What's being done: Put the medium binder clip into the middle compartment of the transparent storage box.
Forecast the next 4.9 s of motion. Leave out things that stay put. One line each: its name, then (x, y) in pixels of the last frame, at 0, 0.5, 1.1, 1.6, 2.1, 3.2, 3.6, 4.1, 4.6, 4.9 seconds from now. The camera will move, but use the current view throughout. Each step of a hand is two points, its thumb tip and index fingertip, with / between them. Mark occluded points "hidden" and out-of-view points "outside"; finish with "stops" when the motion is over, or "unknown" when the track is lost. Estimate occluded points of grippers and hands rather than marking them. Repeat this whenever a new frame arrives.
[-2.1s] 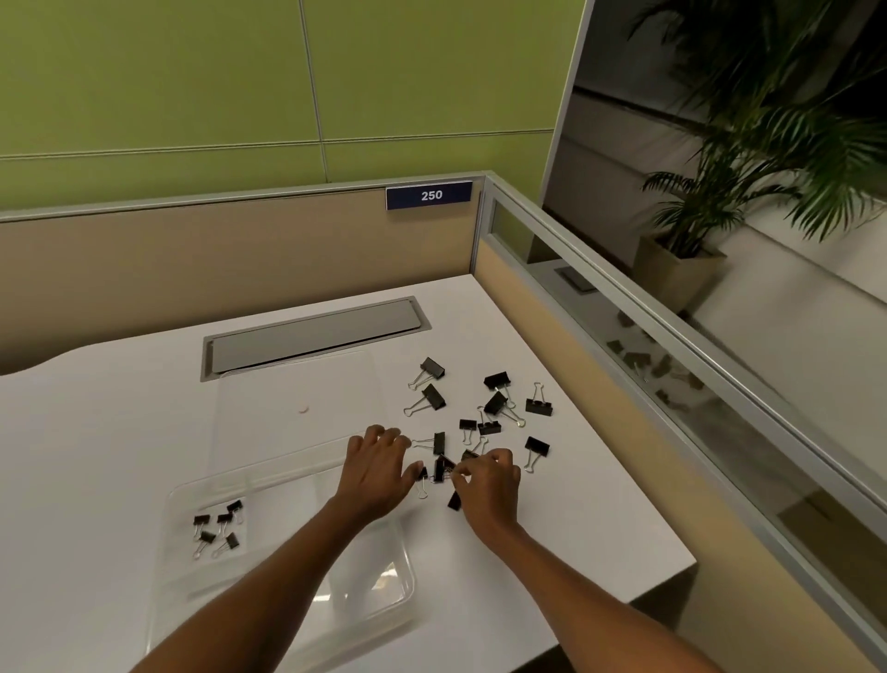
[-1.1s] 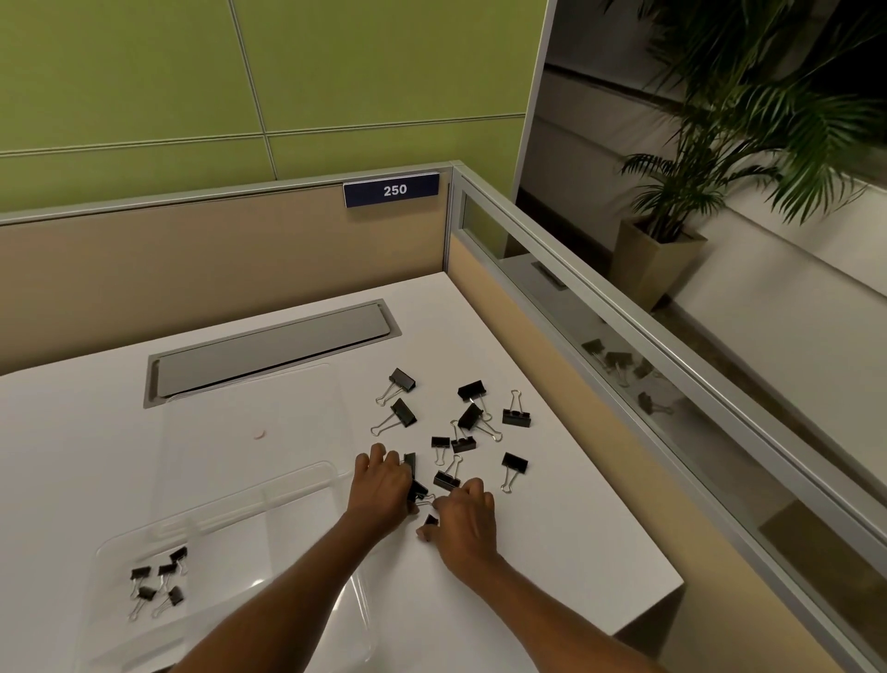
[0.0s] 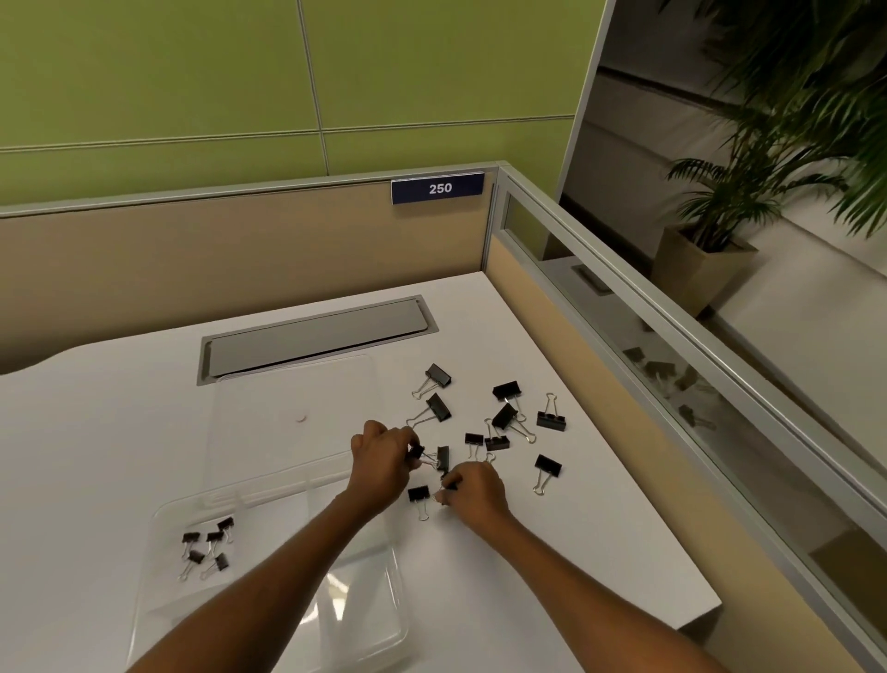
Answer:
medium black binder clip: (417, 452) (313, 470) (275, 516) hidden hidden (259, 545) stops
medium black binder clip: (449, 483) (361, 484) (289, 505) (270, 518) (295, 514) stops
medium black binder clip: (419, 495) (419, 495) (419, 495) (419, 495) (419, 495) (419, 495) (417, 484) (415, 469) (412, 455) (383, 452)
medium black binder clip: (449, 482) (449, 482) (449, 482) (449, 482) (449, 482) (449, 482) (446, 478) (446, 476) (440, 464) (416, 448)
left hand: (416, 452)/(416, 444) (311, 463)/(317, 455) (271, 513)/(267, 503) (229, 505)/(248, 486) (289, 472)/(295, 451) (428, 479)/(409, 467) (414, 479)/(413, 475) (415, 477)/(418, 477) (420, 448)/(411, 439) (391, 445)/(383, 440)
right hand: (431, 497)/(439, 488) (346, 484)/(354, 486) (277, 499)/(283, 495) (255, 507)/(262, 496) (320, 464)/(329, 455) (450, 468)/(458, 456) (440, 478)/(453, 473) (445, 473)/(450, 473) (437, 475)/(440, 458) (412, 453)/(413, 442)

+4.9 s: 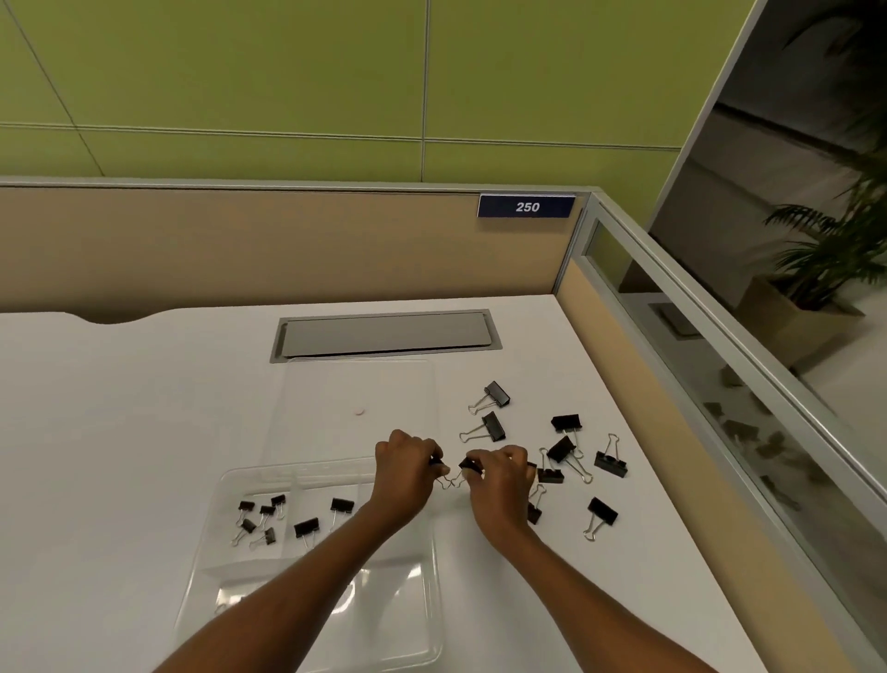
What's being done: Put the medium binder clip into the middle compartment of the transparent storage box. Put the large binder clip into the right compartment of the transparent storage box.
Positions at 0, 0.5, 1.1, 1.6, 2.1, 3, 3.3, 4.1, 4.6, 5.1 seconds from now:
medium black binder clip: (437, 462) (343, 467) (325, 499) (325, 540) stops
medium black binder clip: (470, 465) (390, 461) (344, 488) (346, 519) stops
medium black binder clip: (526, 467) (526, 467) (526, 467) (526, 467) (526, 467) (526, 467) (521, 466) (502, 450) (415, 453) (333, 489)
left hand: (448, 458)/(439, 450) (351, 474)/(341, 460) (325, 501)/(325, 490) (308, 479)/(321, 466) (395, 453)/(398, 443) (500, 447)/(495, 438) (499, 443)/(494, 437) (474, 444)/(468, 421) (391, 449)/(375, 420) (315, 473)/(302, 454)
right hand: (467, 470)/(469, 458) (383, 468)/(386, 449) (332, 494)/(330, 484) (332, 495)/(336, 477) (423, 467)/(427, 454) (527, 464)/(534, 449) (521, 464)/(530, 466) (504, 449)/(508, 438) (413, 455)/(414, 444) (332, 484)/(336, 476)

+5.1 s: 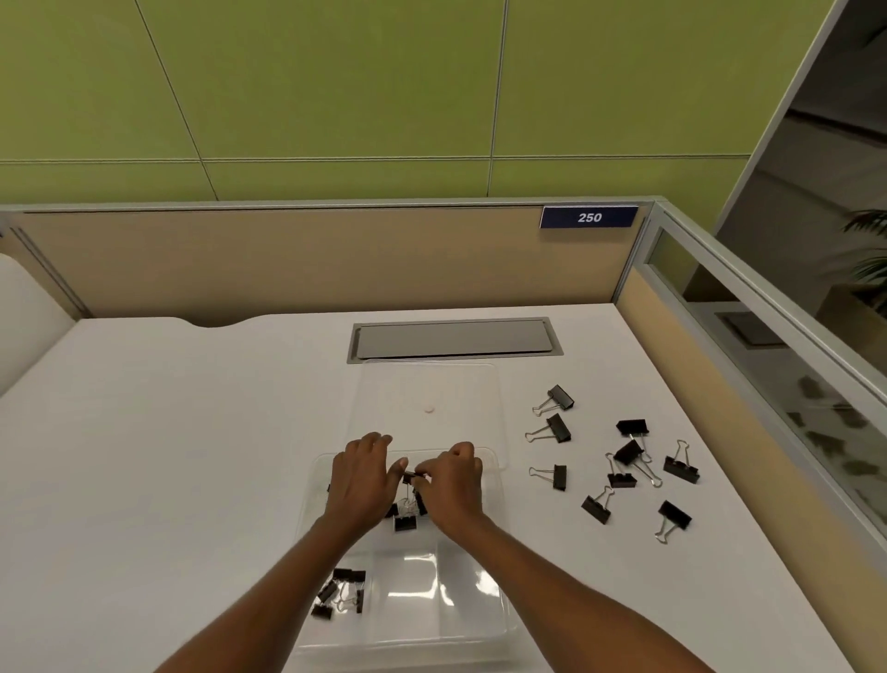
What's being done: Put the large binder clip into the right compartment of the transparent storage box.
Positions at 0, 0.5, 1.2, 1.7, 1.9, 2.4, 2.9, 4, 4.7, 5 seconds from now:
large black binder clip: (559, 477) (559, 477) (559, 477) (565, 481) (567, 483) (575, 487) (574, 459) (431, 479) (392, 571) (394, 626)
large black binder clip: (596, 508) (596, 508) (596, 508) (596, 508) (593, 503) (590, 505) (597, 493) (470, 469) (429, 536) (423, 555)
left hand: (401, 458)/(387, 442) (440, 451)/(426, 436) (546, 477)/(536, 450) (547, 493)/(552, 480) (543, 491)/(546, 481) (553, 500)/(553, 483) (564, 461)/(564, 458) (442, 474)/(439, 473) (409, 549)/(405, 539) (387, 535)/(393, 530)
right hand: (415, 469)/(417, 463) (445, 469)/(451, 455) (601, 494)/(596, 495) (607, 494)/(626, 507) (596, 490)/(617, 501) (594, 499)/(607, 499) (592, 489)/(604, 484) (466, 473)/(473, 471) (417, 537)/(434, 518) (413, 557)/(423, 538)

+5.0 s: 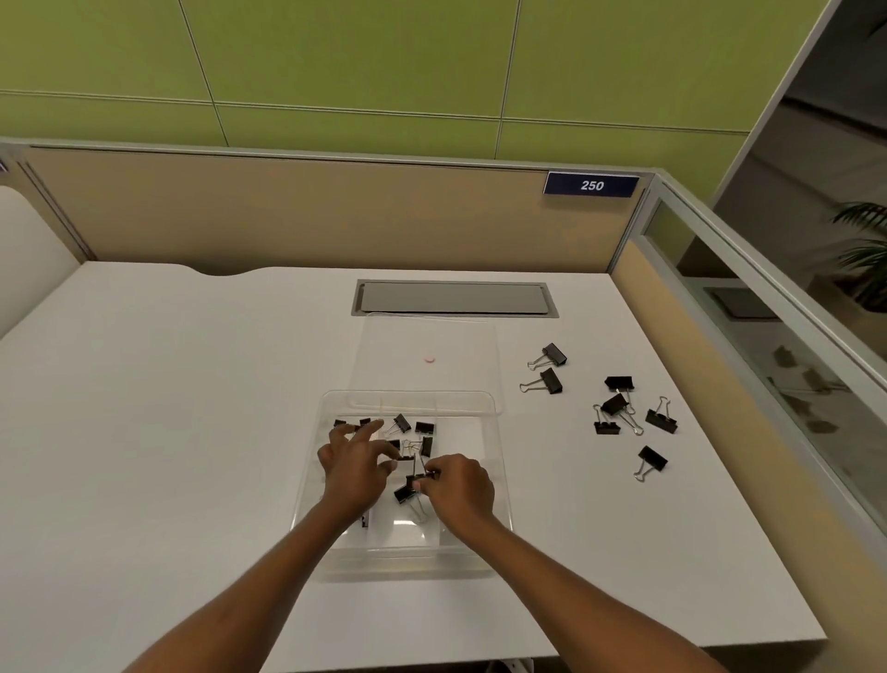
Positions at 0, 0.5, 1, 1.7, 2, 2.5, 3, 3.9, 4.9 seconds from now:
large black binder clip: (425, 476) (407, 492) stops
large black binder clip: (607, 427) (607, 427) (607, 427) (607, 427) (607, 427) (608, 430) (609, 432) (595, 390) (429, 412)
large black binder clip: (651, 459) (651, 459) (651, 459) (647, 457) (646, 456) (647, 461) (641, 459) (630, 432) (480, 421)
left hand: (392, 459)/(398, 455) (393, 450)/(394, 434) (468, 426)/(465, 406) (587, 407)/(581, 393) (610, 421)/(600, 404) (614, 434)/(604, 412) (600, 435)/(600, 428) (593, 392)/(591, 392) (430, 412)/(435, 407)
right hand: (416, 477)/(425, 463) (402, 494)/(415, 474) (484, 448)/(494, 435) (632, 435)/(642, 437) (656, 445)/(671, 447) (652, 456)/(664, 458) (649, 451)/(660, 467) (632, 430)/(631, 425) (475, 426)/(479, 416)

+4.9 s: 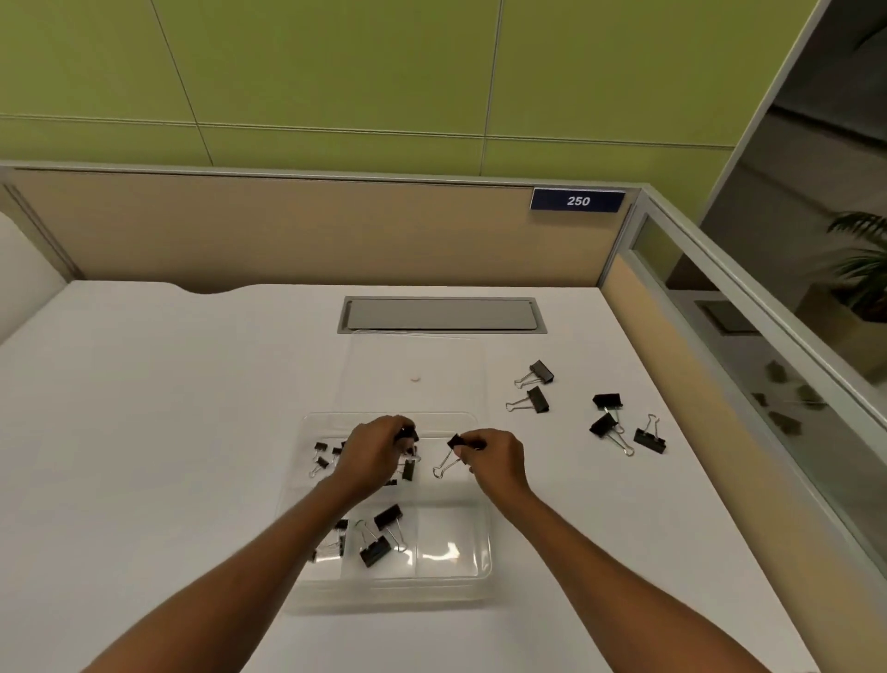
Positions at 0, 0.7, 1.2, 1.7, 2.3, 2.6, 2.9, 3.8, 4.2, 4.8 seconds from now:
large black binder clip: (407, 436) (372, 535) stops
large black binder clip: (462, 444) (403, 500) (400, 514) stops
large black binder clip: (603, 426) (603, 426) (603, 426) (603, 426) (603, 426) (603, 426) (603, 423) (596, 427) (593, 428) (588, 416)
left hand: (409, 436)/(414, 431) (375, 506)/(382, 489) (395, 469)/(403, 455) (476, 435)/(474, 417) (549, 407)/(544, 391) (562, 402)/(559, 380) (563, 397)/(555, 377) (539, 401)/(536, 381) (542, 410)/(534, 399) (545, 414)/(537, 404)
right hand: (455, 450)/(459, 440) (395, 501)/(396, 486) (404, 484)/(408, 463) (482, 449)/(488, 431) (565, 423)/(574, 411) (583, 422)/(594, 411) (596, 421)/(607, 408) (589, 420)/(611, 414) (585, 424)/(610, 414) (574, 410)/(595, 405)

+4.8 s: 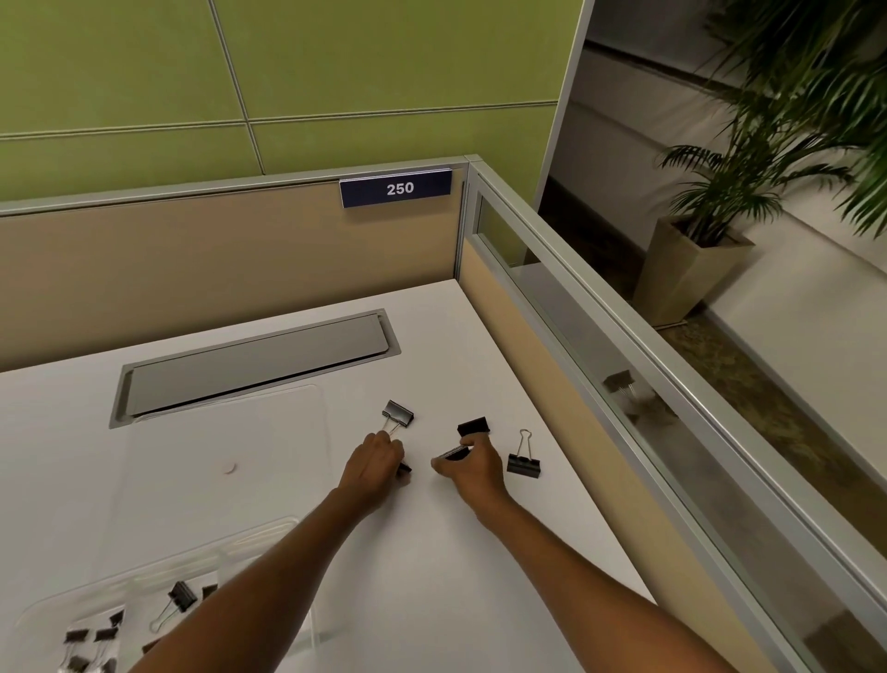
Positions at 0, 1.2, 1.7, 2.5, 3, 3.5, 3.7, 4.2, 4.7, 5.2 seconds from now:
large black binder clip: (403, 470) (260, 545) (254, 580) (261, 582) stops
large black binder clip: (455, 454) (300, 522) (286, 547) (292, 575) stops
large black binder clip: (398, 413) (398, 413) (398, 413) (398, 413) (398, 413) (398, 413) (404, 416) (406, 417) (405, 423) (350, 428)
large black binder clip: (524, 465) (524, 465) (524, 465) (524, 465) (524, 465) (524, 465) (522, 463) (518, 457) (514, 446) (463, 443)
left hand: (402, 471)/(391, 460) (272, 547)/(262, 541) (242, 577)/(239, 551) (274, 525)/(269, 499) (354, 478)/(337, 448) (403, 437)/(389, 417) (408, 428)/(394, 404) (406, 425)/(396, 410) (407, 428)/(393, 420) (360, 428)/(348, 434)
right hand: (430, 463)/(457, 445) (280, 524)/(287, 534) (259, 551)/(274, 539) (281, 551)/(294, 519) (374, 490)/(391, 473) (467, 455)/(490, 447) (494, 452)/(523, 447) (507, 456)/(533, 461) (502, 452)/(523, 454) (445, 455)/(455, 446)

